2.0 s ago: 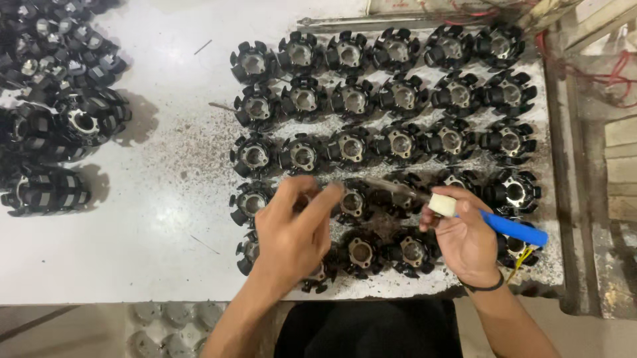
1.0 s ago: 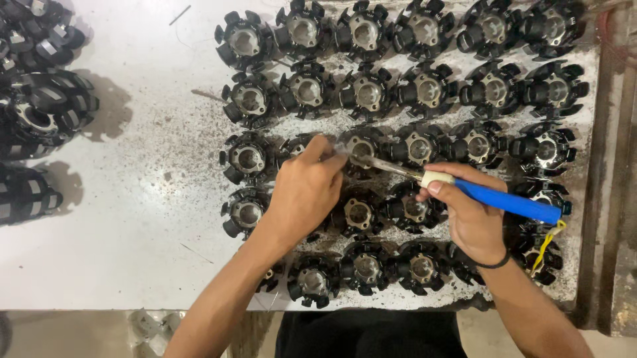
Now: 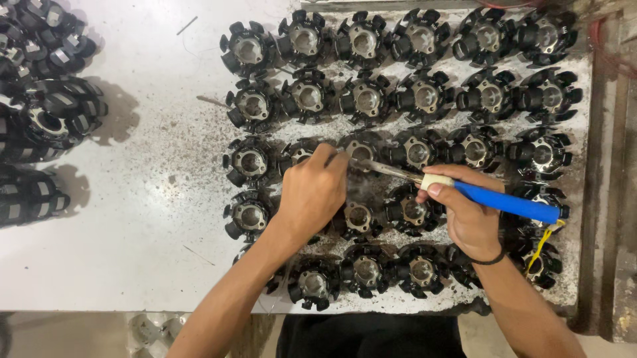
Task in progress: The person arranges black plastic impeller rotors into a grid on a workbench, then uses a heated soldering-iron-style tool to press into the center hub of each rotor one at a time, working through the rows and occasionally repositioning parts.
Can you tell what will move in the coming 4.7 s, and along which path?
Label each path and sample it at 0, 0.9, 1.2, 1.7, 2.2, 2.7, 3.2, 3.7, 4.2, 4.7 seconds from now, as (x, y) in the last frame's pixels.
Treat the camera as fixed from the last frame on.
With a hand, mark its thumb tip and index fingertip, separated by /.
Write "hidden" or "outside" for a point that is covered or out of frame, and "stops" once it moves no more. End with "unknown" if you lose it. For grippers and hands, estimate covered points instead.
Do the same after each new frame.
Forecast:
blue-handled soldering iron: (458, 187) (449, 129) (452, 128) (455, 125) (457, 122) (471, 57) (443, 66) (443, 69) (442, 67) (529, 46)
thin silver solder wire: (285, 273) (277, 220) (284, 214) (284, 215) (282, 214) (295, 224) (281, 165) (283, 162) (292, 159) (293, 181)
left hand: (337, 173)/(342, 160) (329, 116)/(340, 105) (336, 106)/(344, 101) (340, 106)/(344, 102) (337, 109)/(342, 106) (378, 36)/(399, 22) (325, 56)/(332, 47) (334, 43)/(339, 42) (331, 48)/(338, 44) (363, 19)/(372, 15)
right hand: (433, 188)/(429, 172) (425, 128)/(421, 111) (429, 125)/(422, 112) (430, 124)/(426, 108) (431, 121)/(427, 106) (456, 47)/(439, 41) (421, 58)/(414, 51) (422, 62)/(414, 54) (425, 58)/(416, 51) (500, 34)/(488, 27)

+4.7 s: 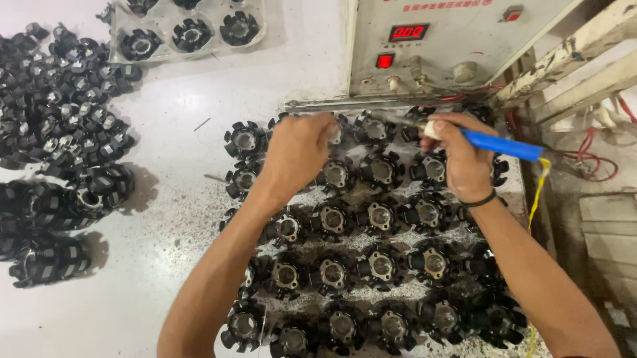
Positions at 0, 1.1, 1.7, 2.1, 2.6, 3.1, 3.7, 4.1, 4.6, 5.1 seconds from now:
blue-handled soldering iron: (460, 134) (443, 152) (445, 151) (473, 144) (454, 199) (453, 202) (455, 205) (451, 203) (462, 252) (461, 257)
thin silver solder wire: (278, 244) (297, 231) (304, 229) (301, 241) hidden hidden hidden hidden hidden hidden
left hand: (328, 123)/(335, 120) (350, 135)/(358, 130) (353, 134)/(358, 134) (357, 136)/(354, 133) (353, 174)/(361, 168) (358, 173)/(366, 168) (360, 171)/(365, 171) (363, 171)/(364, 163) (358, 228)/(362, 219) (357, 230)/(364, 223)
right hand: (437, 127)/(428, 121) (426, 144)/(419, 139) (429, 142)/(421, 136) (455, 134)/(446, 129) (437, 189)/(431, 179) (436, 193)/(428, 185) (436, 193)/(431, 184) (437, 194)/(432, 183) (443, 245)/(435, 235) (442, 247)/(433, 237)

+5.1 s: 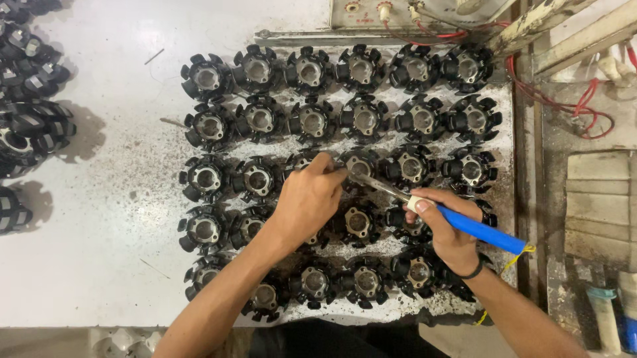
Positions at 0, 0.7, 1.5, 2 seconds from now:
blue-handled soldering iron: (441, 213) (442, 213) (443, 266) (443, 261)
left hand: (336, 184)/(343, 177) (337, 181)/(343, 176) (337, 229)/(344, 218) (334, 231)/(343, 220)
right hand: (423, 203)/(415, 193) (425, 207)/(416, 194) (426, 257)/(420, 243) (426, 251)/(417, 237)

